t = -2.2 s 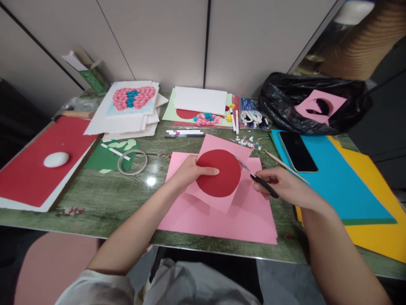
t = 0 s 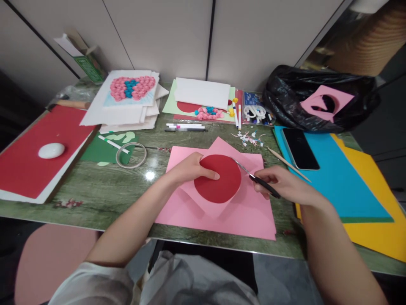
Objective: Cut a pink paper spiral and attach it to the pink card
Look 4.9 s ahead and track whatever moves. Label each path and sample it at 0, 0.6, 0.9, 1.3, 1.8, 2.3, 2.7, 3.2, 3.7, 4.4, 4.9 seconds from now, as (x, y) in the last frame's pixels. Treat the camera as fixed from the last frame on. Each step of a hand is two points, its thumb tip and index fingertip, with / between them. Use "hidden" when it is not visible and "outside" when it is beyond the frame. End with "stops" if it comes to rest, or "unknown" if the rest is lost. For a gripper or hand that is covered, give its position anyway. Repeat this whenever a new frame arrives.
red paper circle with pink paper backing: (218, 178) (217, 183) (218, 185) (217, 185) (217, 186) (216, 188) (216, 189) (216, 190) (218, 177) (225, 199) (239, 170)
black-handled scissors: (255, 179) (258, 183) (256, 183) (256, 183) (255, 184) (253, 184) (254, 185) (255, 186) (263, 167) (274, 161) (274, 161)
left hand: (219, 178)/(218, 174) (219, 183)/(216, 180) (220, 184)/(217, 182) (219, 186)/(215, 183) (219, 187)/(216, 184) (219, 188)/(216, 186) (218, 190)/(215, 187) (218, 190)/(215, 188) (219, 178)/(216, 175) (226, 200)/(212, 198) (208, 148)/(213, 152)
right hand: (251, 189)/(266, 194) (255, 194)/(268, 197) (253, 194)/(265, 197) (254, 194)/(269, 198) (252, 196)/(264, 198) (252, 194)/(267, 198) (253, 195)/(269, 199) (253, 196)/(268, 199) (265, 174)/(272, 173) (241, 194)/(240, 193) (256, 168)/(256, 168)

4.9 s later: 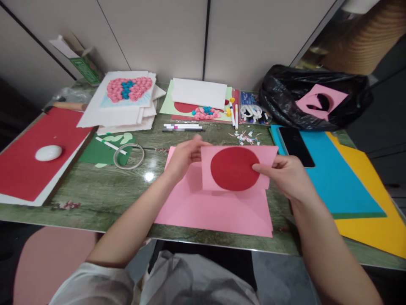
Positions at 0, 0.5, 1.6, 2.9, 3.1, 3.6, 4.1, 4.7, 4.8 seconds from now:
red paper circle with pink paper backing: (235, 169) (241, 149) (231, 153) (230, 154) (226, 155) (229, 157) stops
left hand: (204, 148)/(210, 152) (229, 179)/(233, 165) (222, 162)/(221, 162) (225, 165)/(223, 162) (224, 162)/(219, 155) (225, 164)/(221, 159) stops
right hand: (252, 167)/(252, 167) (260, 155)/(258, 152) (251, 159)/(250, 155) (249, 160)/(248, 157) (245, 162)/(244, 158) (251, 160)/(248, 154) stops

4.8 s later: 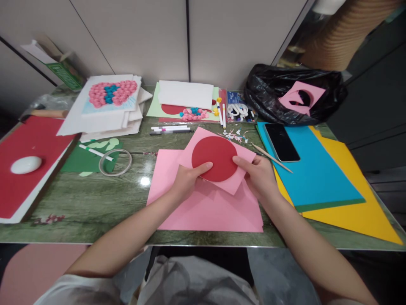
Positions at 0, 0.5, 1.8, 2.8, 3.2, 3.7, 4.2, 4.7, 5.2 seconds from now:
red paper circle with pink paper backing: (215, 158) (213, 156) (214, 159) (189, 141) (185, 139) (187, 142) (191, 145) stops
black-handled scissors: (256, 155) (256, 155) hidden (248, 161) (237, 160) (219, 171) stops
left hand: (210, 163)/(208, 161) (208, 162)/(207, 161) (213, 165)/(207, 153) (187, 145)/(182, 141) (184, 145)/(178, 140) (184, 147)/(181, 144) (190, 153)/(185, 148) stops
right hand: (234, 159)/(232, 153) (233, 160)/(230, 155) (233, 160)/(232, 159) (251, 165)/(259, 169) (243, 173)/(234, 171) (221, 175)/(223, 186) (220, 172)/(224, 181) stops

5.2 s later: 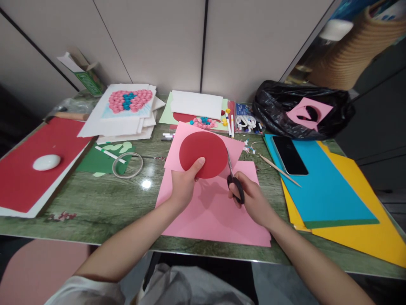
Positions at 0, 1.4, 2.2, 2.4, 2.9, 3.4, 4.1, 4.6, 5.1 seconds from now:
red paper circle with pink paper backing: (204, 153) (207, 156) stops
black-handled scissors: (233, 179) (236, 177) (239, 174) (239, 174) (240, 175) stops
left hand: (202, 160)/(197, 158) (206, 161)/(199, 152) (209, 162)/(205, 156) (208, 162)/(204, 155) (208, 160)/(202, 150) (206, 159)/(200, 144) (209, 162)/(205, 148) stops
right hand: (229, 183)/(235, 192) (230, 181)/(238, 189) (235, 178)/(239, 184) (236, 177)/(240, 185) (236, 179)/(241, 185) (238, 182)/(244, 187) (237, 179)/(241, 184) (238, 180)/(244, 185) (238, 181)/(246, 187)

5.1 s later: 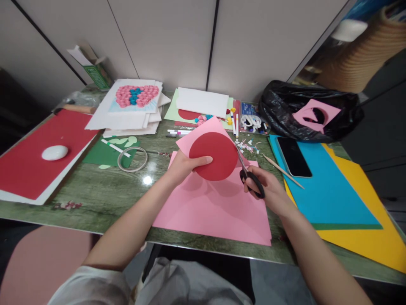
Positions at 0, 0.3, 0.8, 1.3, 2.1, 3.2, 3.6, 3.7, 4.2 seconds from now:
left hand: (212, 159)/(208, 143) (213, 160)/(209, 144) (213, 160)/(209, 143) (211, 159)/(207, 144) (212, 162)/(209, 146) (210, 156)/(209, 154) stops

